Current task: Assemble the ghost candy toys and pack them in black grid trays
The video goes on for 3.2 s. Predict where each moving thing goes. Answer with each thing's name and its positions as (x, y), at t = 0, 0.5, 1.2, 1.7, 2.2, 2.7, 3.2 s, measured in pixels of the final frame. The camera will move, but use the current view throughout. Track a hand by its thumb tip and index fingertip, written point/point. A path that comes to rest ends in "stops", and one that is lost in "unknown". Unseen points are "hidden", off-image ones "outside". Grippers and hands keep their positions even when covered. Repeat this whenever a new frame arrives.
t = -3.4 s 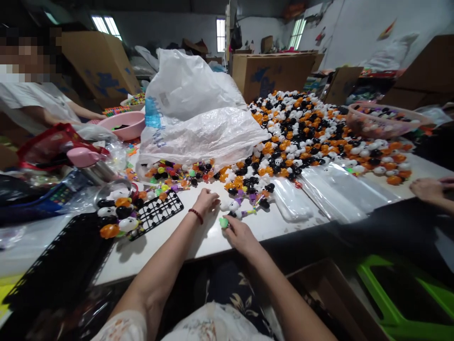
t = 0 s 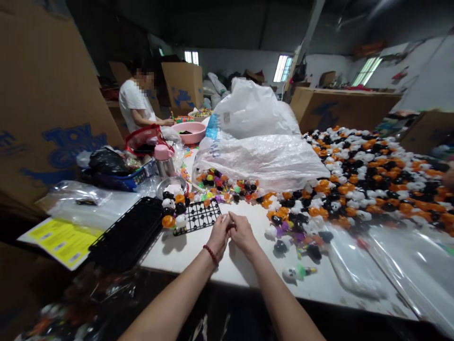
white ghost head: (235, 223) (224, 224) (234, 232) (236, 234) (251, 234) stops
purple candy toy body: hidden (221, 205) (241, 233) (240, 235) (261, 237) stops
left hand: (232, 217)/(230, 219) (223, 216)/(224, 222) (233, 219)/(231, 227) (236, 221)/(234, 232) (240, 223)/(238, 233) (240, 224)/(237, 232) (236, 221)/(235, 219)
right hand: (234, 228)/(228, 214) (227, 206)/(225, 206) (245, 237)/(242, 234) (240, 235)/(240, 241) (262, 213)/(260, 209) (243, 203)/(243, 199) (246, 207)/(243, 204)

